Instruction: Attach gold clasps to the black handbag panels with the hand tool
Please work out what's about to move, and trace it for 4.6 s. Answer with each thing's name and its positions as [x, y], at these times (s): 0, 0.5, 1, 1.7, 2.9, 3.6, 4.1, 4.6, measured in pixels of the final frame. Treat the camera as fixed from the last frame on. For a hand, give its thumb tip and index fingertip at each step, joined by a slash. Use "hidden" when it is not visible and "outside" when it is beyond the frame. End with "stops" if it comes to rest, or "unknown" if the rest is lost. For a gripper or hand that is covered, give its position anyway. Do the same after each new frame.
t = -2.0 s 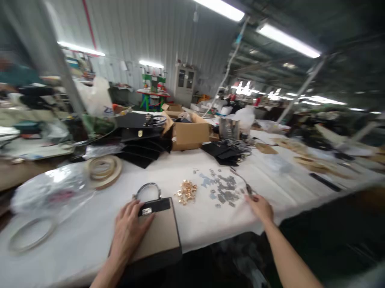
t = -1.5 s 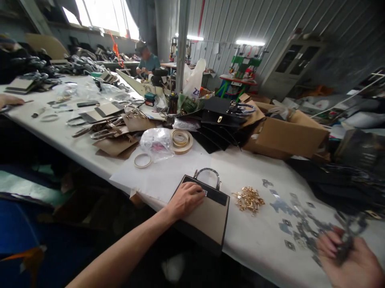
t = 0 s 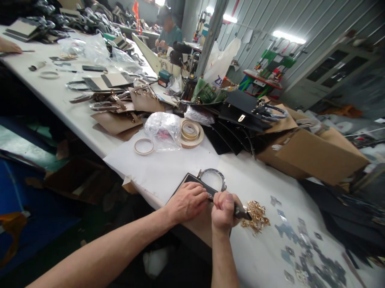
black hand tool: [230, 208] [228, 202] [227, 193] [232, 187] [231, 198] [226, 203] [229, 204] [220, 195]
right hand: [229, 194]/[225, 210] [226, 187]/[222, 203] [223, 179]/[222, 194] [233, 169]/[232, 187] [227, 185]/[227, 201] [222, 189]/[220, 204] [224, 191]/[222, 205] [217, 179]/[217, 193]

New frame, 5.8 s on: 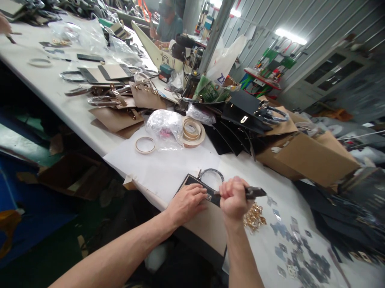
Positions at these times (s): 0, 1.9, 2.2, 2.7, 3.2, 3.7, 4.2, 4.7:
black hand tool: [239, 193] [236, 198] [223, 201] [221, 190] [224, 188] [236, 195] [251, 239] [266, 263]
left hand: [210, 208]/[210, 198] [210, 207]/[209, 192] [210, 205]/[209, 194] [208, 205]/[208, 191] [209, 208]/[208, 188] [209, 208]/[209, 189] [207, 206]/[209, 186] [188, 173]/[187, 167]
right hand: [235, 177]/[234, 194] [231, 183]/[232, 200] [216, 188]/[218, 203] [217, 178]/[219, 194] [225, 172]/[224, 189] [221, 177]/[222, 193] [234, 227]/[242, 245] [248, 257]/[255, 247]

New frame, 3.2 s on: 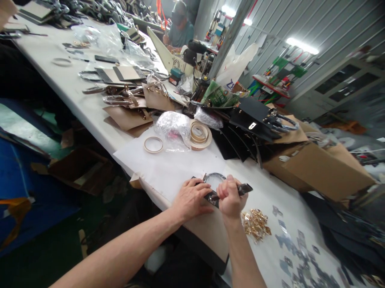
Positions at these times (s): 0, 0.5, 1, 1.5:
black hand tool: [231, 193] [244, 200] [256, 248] [269, 275]
left hand: [213, 212]/[213, 192] [214, 212]/[214, 193] [212, 210]/[214, 190] [194, 175]/[193, 169]
right hand: [233, 177]/[231, 194] [229, 181]/[229, 198] [239, 233]/[247, 253] [250, 266]/[259, 257]

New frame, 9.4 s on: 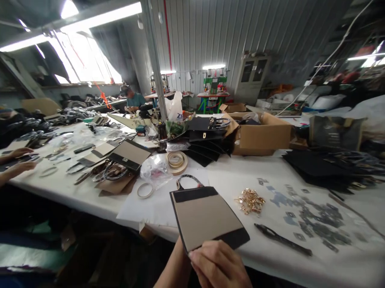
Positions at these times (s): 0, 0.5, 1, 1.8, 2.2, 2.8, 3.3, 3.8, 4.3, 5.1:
black handbag panel with beige backing and handle: [208, 218] [198, 219] [191, 207] [199, 229] [200, 229] [200, 225] stops
small gold clasp: hidden hidden hidden hidden [260, 209] [225, 208] [223, 208] [222, 210] stops
right hand: [196, 262]/[189, 253] [184, 269]/[182, 262] [226, 232]/[216, 227] [265, 215]/[266, 213] [260, 211]/[261, 209] [227, 213]/[227, 205] [222, 214]/[224, 210] [223, 213]/[222, 211] [221, 214]/[222, 215] [226, 213]/[223, 212]

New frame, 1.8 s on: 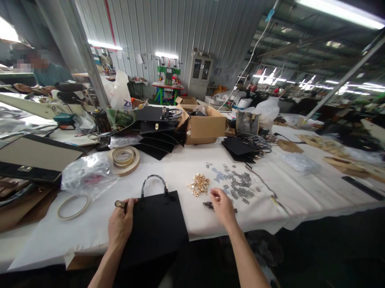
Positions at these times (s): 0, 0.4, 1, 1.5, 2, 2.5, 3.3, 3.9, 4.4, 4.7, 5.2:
small gold clasp: hidden [207, 191] [177, 200] [175, 201] [175, 202] [173, 204] [174, 205] [176, 207] [178, 210] [175, 211] [160, 202]
left hand: [132, 200]/[135, 201] [134, 202]/[135, 201] [168, 205]/[170, 195] [174, 207]/[177, 201] [173, 206]/[175, 200] [171, 206]/[171, 201] [173, 207]/[174, 204] [175, 210]/[178, 206] [175, 216]/[178, 208] [154, 215]/[155, 199] [137, 208]/[133, 208]
right hand: [210, 195]/[211, 192] [206, 192]/[207, 190] [180, 204]/[180, 195] [175, 207]/[177, 202] [175, 205]/[176, 203] [174, 207]/[175, 207] [178, 205]/[176, 204] [180, 203]/[177, 206] [179, 209]/[176, 206] [177, 213]/[176, 203] [159, 203]/[161, 200]

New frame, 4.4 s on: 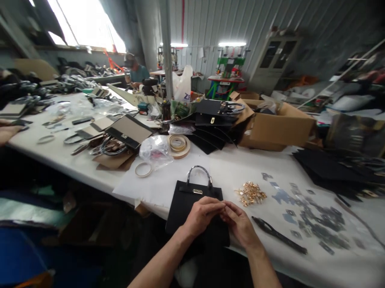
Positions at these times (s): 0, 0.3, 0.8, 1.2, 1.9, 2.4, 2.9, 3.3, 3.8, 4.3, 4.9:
small gold clasp: [224, 208] [220, 208] [205, 192] [206, 192] [203, 191] [202, 190] [203, 190] [202, 190] [201, 190] [201, 190] hidden
left hand: [221, 212]/[226, 206] [200, 202]/[203, 188] [185, 189]/[181, 187] [178, 181]/[184, 179] [181, 183]/[190, 185] [180, 183]/[188, 183] [182, 184]/[189, 184] [183, 185]/[189, 183] [183, 185]/[189, 184] [185, 185]/[189, 186] [184, 185]/[187, 187]
right hand: [225, 208]/[221, 203] [223, 211]/[221, 200] [205, 193]/[206, 191] [207, 191]/[207, 189] [204, 190]/[204, 189] [203, 193]/[202, 189] [205, 193]/[202, 186] [204, 194]/[200, 187] [202, 191]/[198, 188] stops

